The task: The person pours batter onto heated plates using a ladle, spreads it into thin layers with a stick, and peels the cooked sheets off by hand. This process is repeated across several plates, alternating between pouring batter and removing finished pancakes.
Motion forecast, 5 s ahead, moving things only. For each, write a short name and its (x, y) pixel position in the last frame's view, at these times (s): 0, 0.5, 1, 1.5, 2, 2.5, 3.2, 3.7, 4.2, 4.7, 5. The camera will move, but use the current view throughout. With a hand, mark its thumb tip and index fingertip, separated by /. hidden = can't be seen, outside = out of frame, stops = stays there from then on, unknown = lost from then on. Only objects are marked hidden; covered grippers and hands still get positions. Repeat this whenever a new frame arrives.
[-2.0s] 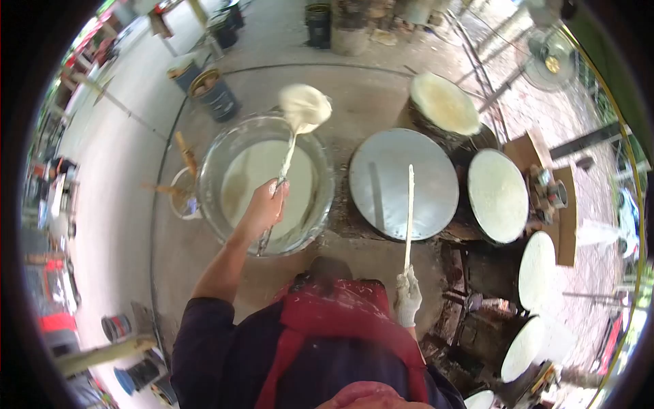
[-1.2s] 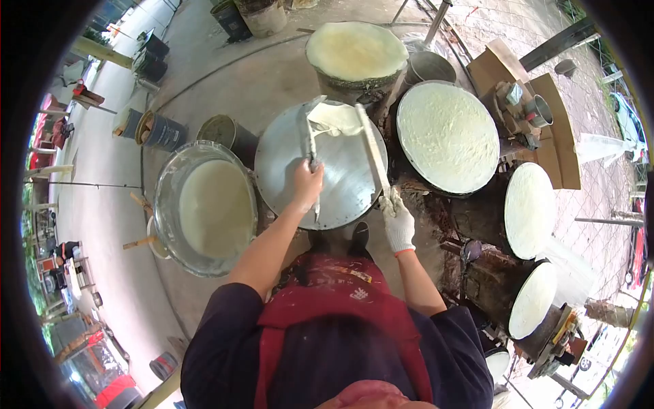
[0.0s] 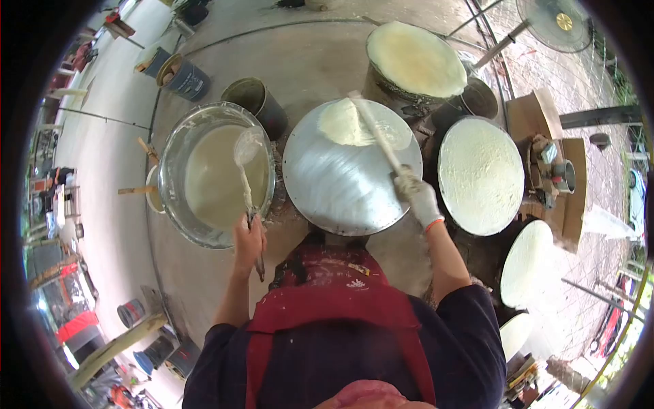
metal ladle: (246, 192) (253, 211) (271, 180) (292, 232) (208, 222) (211, 254) (262, 265) (268, 265) (281, 257) (308, 229) (353, 158)
long flat spreading stick: (378, 135) (348, 157) (351, 167) (345, 200) (299, 182) (342, 213) (360, 227) (405, 196) (419, 171) (400, 191) (391, 200)
left hand: (257, 214)/(258, 224) (267, 232)/(270, 238) (274, 200)/(269, 205) (281, 261)/(278, 258) (216, 251)/(219, 254) (223, 270)/(225, 278) (276, 284)/(279, 293) (281, 282)/(284, 292) (295, 274)/(296, 284) (319, 246)/(316, 258) (354, 169)/(349, 177)
right hand: (399, 180)/(397, 174) (386, 181)/(382, 168) (397, 180)/(391, 168) (399, 203)/(389, 206) (296, 223)/(297, 220) (340, 253)/(347, 253) (390, 260)/(396, 258) (416, 225)/(424, 212) (423, 223)/(421, 210) (419, 232)/(414, 233) (407, 244)/(406, 234)

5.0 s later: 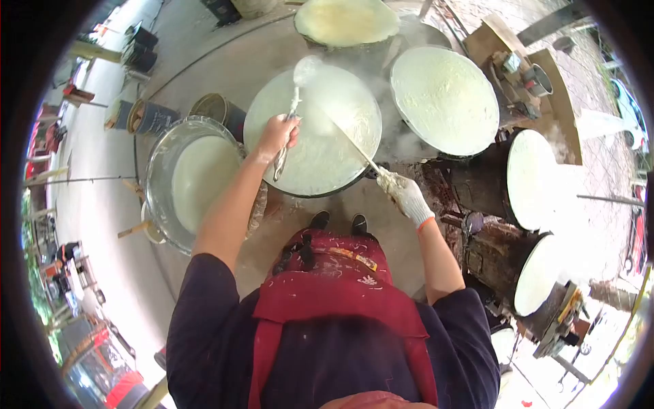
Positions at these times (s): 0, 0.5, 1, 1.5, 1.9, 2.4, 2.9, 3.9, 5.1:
metal ladle: (293, 108) (284, 162) (249, 137) (440, 240) (524, 328) (529, 353) (497, 399) outside (528, 382)
long flat spreading stick: (353, 141) (332, 169) (289, 174) (461, 291) (478, 355) outside outside outside (524, 374)
thin round pancake: hidden hidden (415, 399) (415, 399) (415, 399) (415, 399) (407, 401) outside (498, 395)
left hand: (298, 118)/(297, 128) (293, 169)/(294, 176) (229, 153)/(240, 162) (411, 237)/(415, 254) (524, 322)/(517, 337) (536, 345)/(527, 352) (508, 393)/(499, 398) (500, 408)/outside (529, 381)/(525, 383)
right hand: (383, 179)/(382, 172) (334, 205)/(332, 213) (312, 217)/(319, 202) (426, 322)/(432, 319) (446, 366)/(450, 366) (408, 401)/(406, 402) outside outside (501, 391)/(504, 392)

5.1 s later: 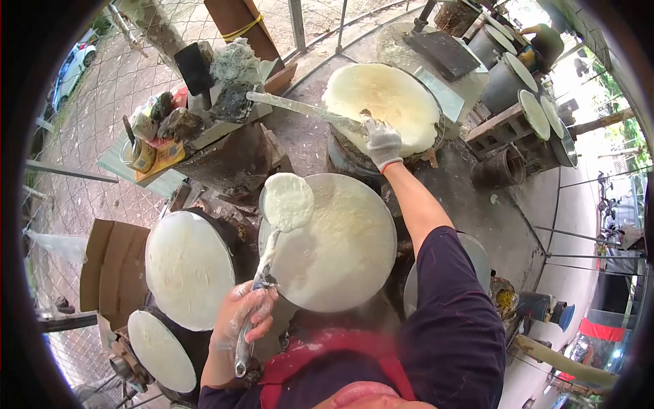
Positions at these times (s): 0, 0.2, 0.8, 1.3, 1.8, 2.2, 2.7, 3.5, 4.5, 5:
metal ladle: (268, 256) (279, 259) (489, 323) (470, 281) (450, 294) (434, 299) (420, 336) (399, 348) (427, 362) (360, 396)
long flat spreading stick: (305, 109) (312, 114) (498, 299) (482, 308) (481, 296) (472, 284) (458, 286) (463, 294) (478, 332) (453, 321)
thin round pancake: (381, 106) (383, 108) (398, 124) stops
left hand: (261, 289)/(272, 296) (275, 292)/(285, 300) (484, 335)/(477, 340) (456, 298)/(456, 288) (440, 318)/(439, 318) (433, 324)/(432, 320) (422, 351)/(421, 355) (404, 358)/(403, 364) (417, 380)/(411, 377) (364, 408)/(364, 408)
right hand: (367, 130)/(365, 119) (364, 149)/(370, 135) (474, 343)/(481, 334) (466, 340)/(471, 336) (466, 331)/(467, 324) (464, 321)/(463, 314) (470, 319)/(469, 310) (486, 307)/(482, 300) (469, 361)/(465, 362) (434, 349)/(427, 353)

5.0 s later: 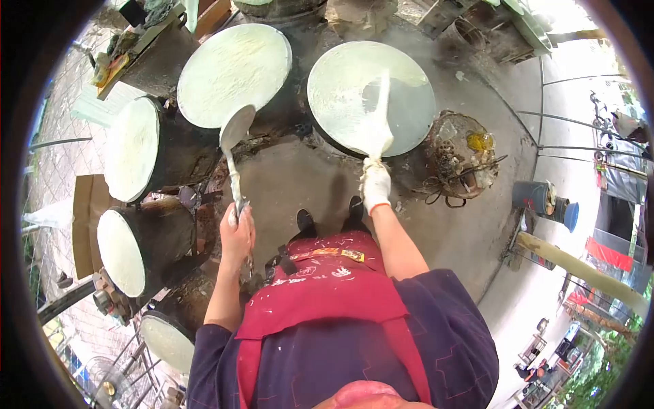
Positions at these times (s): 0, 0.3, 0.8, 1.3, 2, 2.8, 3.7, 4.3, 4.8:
metal ladle: (234, 179) (241, 194) (357, 156) (396, 130) (378, 137) (366, 130) (344, 163) (153, 284) (143, 333)
long flat spreading stick: (380, 116) (375, 123) (415, 106) (412, 71) (442, 119) (408, 120) (382, 131) (253, 162) (107, 228)
left hand: (247, 207)/(250, 210) (258, 220)/(264, 225) (370, 189)/(371, 193) (402, 160)/(403, 165) (386, 147)/(387, 155) (375, 137)/(376, 145) (341, 171)/(347, 178) (164, 295)/(171, 296) (154, 343)/(152, 337)
right hand: (369, 159)/(363, 168) (383, 166)/(384, 172) (432, 146)/(431, 151) (440, 102)/(443, 92) (448, 156)/(444, 149) (435, 148)/(428, 140) (408, 175)/(400, 167) (293, 205)/(288, 191) (126, 214)/(119, 200)

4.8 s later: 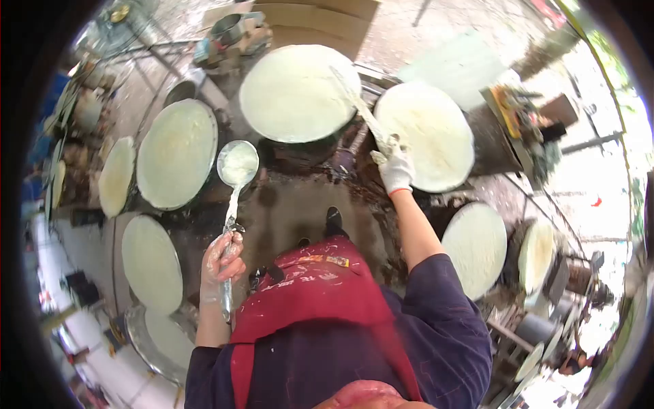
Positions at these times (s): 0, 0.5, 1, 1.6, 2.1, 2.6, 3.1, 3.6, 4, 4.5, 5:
metal ladle: (232, 210) (201, 203) (130, 294) (144, 344) (133, 333) (133, 331) (134, 340) (145, 357) (174, 340) (194, 362) outside
long flat spreading stick: (360, 105) (378, 57) (117, 112) (114, 193) (103, 176) (103, 155) (105, 139) (114, 212) (136, 275) (194, 348) (182, 378)
thin round pancake: (425, 135) (427, 123) (209, 69) (164, 160) (154, 159) (80, 189) (115, 180) (118, 176) stops
thin round pancake: (177, 153) (177, 153) (177, 153) (174, 161) (173, 167) (88, 184) hidden hidden hidden hidden hidden
left hand: (223, 234)/(237, 240) (200, 229)/(212, 227) (136, 308)/(144, 306) (151, 355)/(152, 350) (140, 344)/(141, 338) (141, 342)/(142, 336) (140, 349)/(139, 343) (150, 364)/(153, 362) (177, 348)/(180, 349) (196, 364)/(202, 367) outside
right hand: (378, 154)/(394, 142) (428, 94)/(429, 84) (159, 107)/(159, 97) (131, 200)/(134, 187) (119, 166)/(120, 159) (51, 192)/(53, 187) (117, 156)/(117, 152) (113, 170)/(116, 156) (159, 303)/(156, 290) (215, 359)/(213, 350) (217, 386)/(213, 380)

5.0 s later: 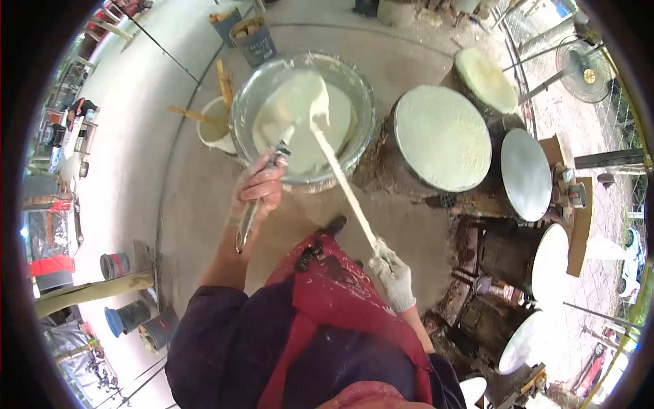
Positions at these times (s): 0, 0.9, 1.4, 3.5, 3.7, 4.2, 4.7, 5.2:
metal ladle: (283, 143) (531, 163) (548, 181) (523, 165) (513, 162) (511, 155) (514, 201) (510, 144)
long flat spreading stick: (343, 182) (518, 224) (548, 195) (538, 158) (533, 168) (539, 162) (545, 202) (525, 179)
left hand: (269, 152)/(279, 162) (524, 156)/(527, 166) (551, 188)/(545, 190) (524, 184)/(523, 191) (515, 179)/(511, 184) (509, 171)/(504, 170) (510, 212)/(505, 208) (506, 164)/(500, 168)
right hand: (377, 262)/(377, 251) (500, 263)/(503, 258) (535, 223)/(538, 222) (547, 191)/(545, 185) (549, 196)/(546, 190) (553, 193)/(549, 187) (553, 227)/(546, 221) (514, 203)/(510, 207)

